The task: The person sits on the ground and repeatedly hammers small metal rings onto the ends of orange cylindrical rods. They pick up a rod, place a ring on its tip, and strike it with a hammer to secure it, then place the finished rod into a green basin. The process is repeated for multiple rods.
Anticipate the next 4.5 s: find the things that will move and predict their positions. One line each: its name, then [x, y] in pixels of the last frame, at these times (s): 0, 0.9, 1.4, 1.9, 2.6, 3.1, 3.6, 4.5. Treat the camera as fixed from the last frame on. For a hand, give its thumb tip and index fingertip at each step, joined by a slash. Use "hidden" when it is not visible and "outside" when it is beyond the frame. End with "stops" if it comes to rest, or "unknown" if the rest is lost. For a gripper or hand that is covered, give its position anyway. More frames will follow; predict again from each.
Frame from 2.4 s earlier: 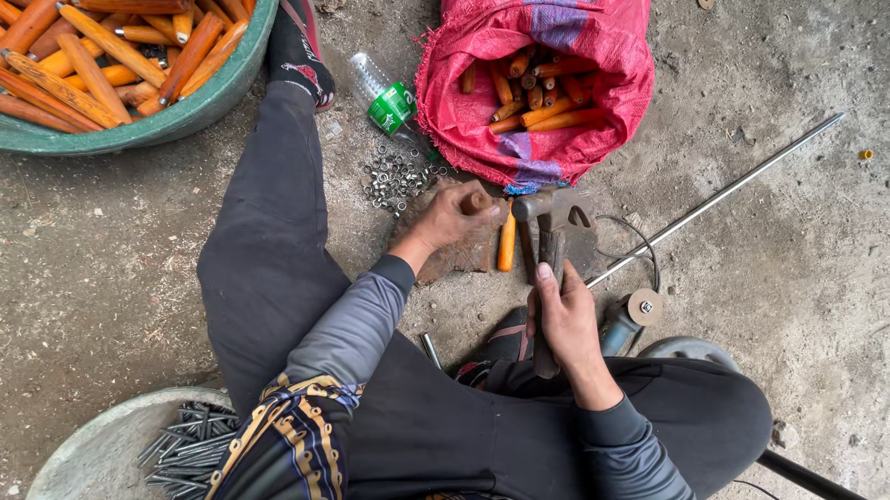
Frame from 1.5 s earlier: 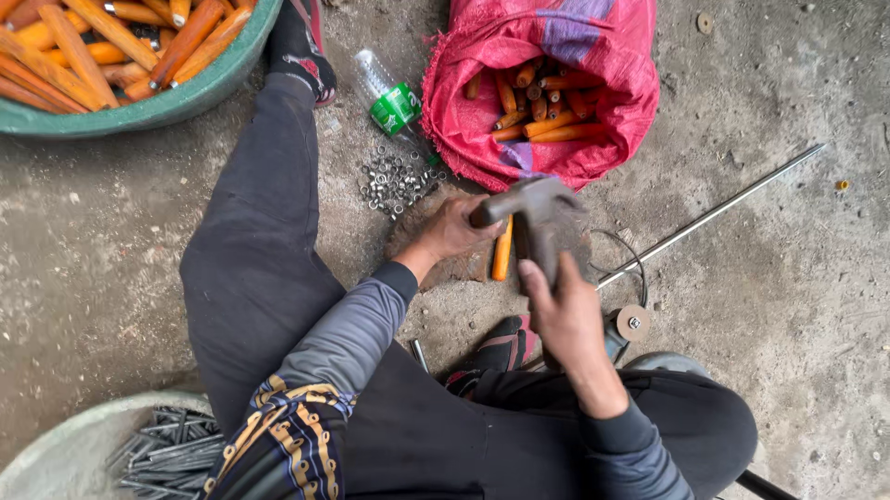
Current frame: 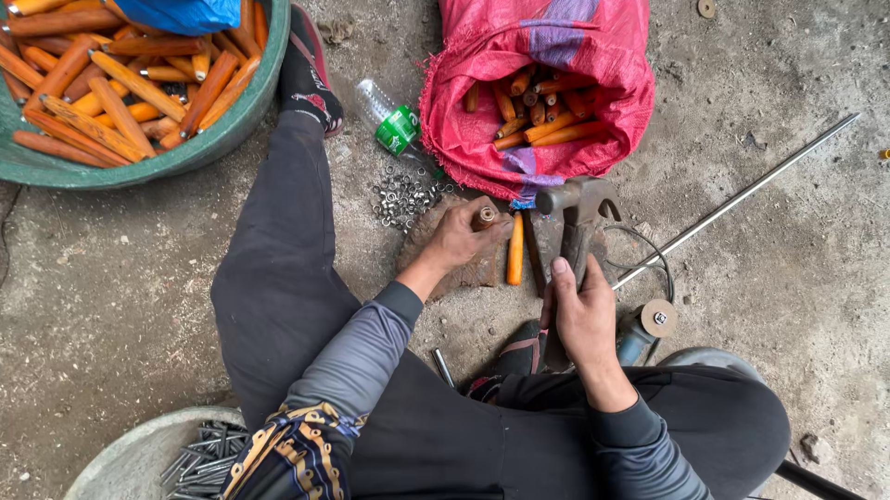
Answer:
claw hammer: [573, 253] [551, 261] [559, 270] [573, 265] [547, 267] [528, 269] [524, 272] [559, 264]
left hand: [508, 231]/[494, 228] [513, 238]/[498, 237] [514, 226]/[494, 216] [502, 204]/[501, 189] [512, 236]/[506, 232] [511, 240]/[506, 225] [507, 244]/[509, 226] [506, 215]/[496, 169]
right hand: [557, 261]/[554, 271] [537, 278]/[548, 285] [543, 275]/[545, 289] [562, 258]/[560, 276] [528, 280]/[547, 291] [507, 277]/[536, 267] [507, 281]/[535, 279] [550, 256]/[547, 278]

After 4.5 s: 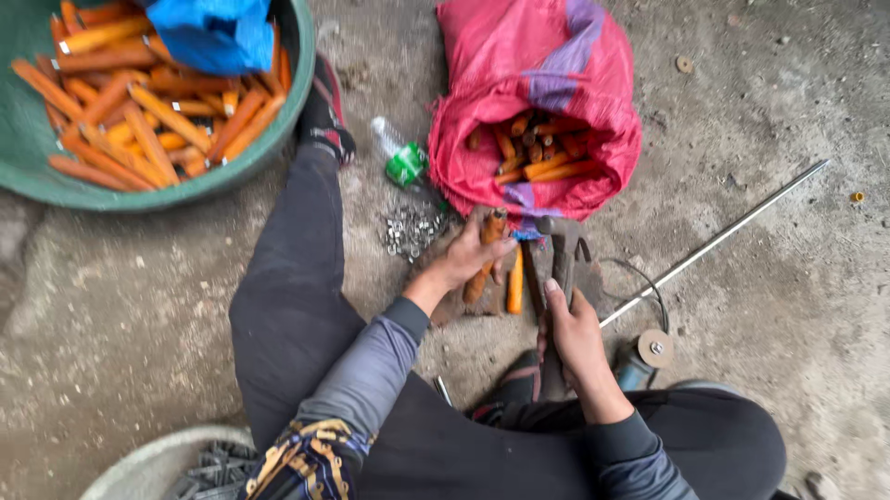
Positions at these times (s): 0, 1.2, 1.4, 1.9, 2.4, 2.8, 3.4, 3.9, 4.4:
claw hammer: [559, 289] [551, 271] [526, 282] [533, 282] [559, 293] [553, 307] [544, 308] [524, 307] [488, 286]
dark orange wooden rod: [484, 256] [490, 247] [489, 249] [487, 253] [484, 257] [503, 257] [500, 260] [466, 244] [347, 204]
left hand: [507, 243]/[498, 202] [507, 258]/[504, 254] [507, 268]/[516, 246] [512, 266]/[516, 249] [504, 239]/[503, 219] [495, 203]/[520, 208] [493, 194]/[531, 176] [441, 182]/[463, 172] [307, 177]/[318, 179]
right hand: [550, 281]/[549, 303] [536, 292]/[549, 304] [516, 297]/[538, 301] [518, 293]/[540, 297] [551, 281]/[545, 303] [545, 287]/[537, 310] [533, 292]/[527, 313] [509, 294]/[512, 314] [486, 304]/[502, 297]

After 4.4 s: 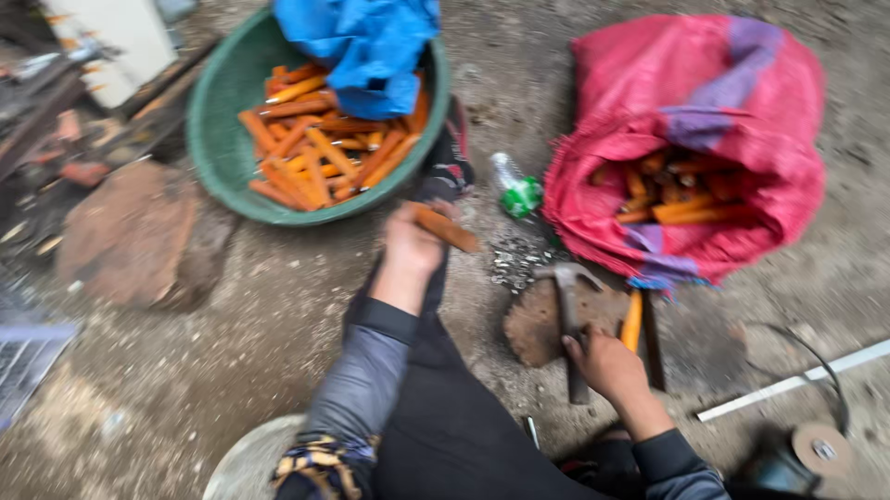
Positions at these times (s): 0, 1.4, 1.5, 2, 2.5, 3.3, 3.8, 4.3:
dark orange wooden rod: [442, 228] [361, 193] stops
orange wooden rod: hidden [607, 219] [615, 225] [622, 314] [600, 320] [601, 308] [595, 316] [593, 314]
small metal ring: hidden hidden hidden hidden hidden [527, 251] [567, 270] [569, 272]
left hand: [412, 201]/[421, 204] [606, 220]/[587, 215] [607, 233]/[583, 230] [502, 243]/[499, 241] [472, 275]/[479, 262] [525, 255]/[522, 248] [562, 269]/[566, 265] [562, 273]/[567, 269]
right hand: [568, 340]/[588, 335] [633, 339]/[657, 315] [635, 329]/[676, 293] [608, 329]/[623, 339] [589, 334]/[611, 334] [596, 327]/[606, 320] [593, 336]/[606, 324] [592, 336]/[607, 324]

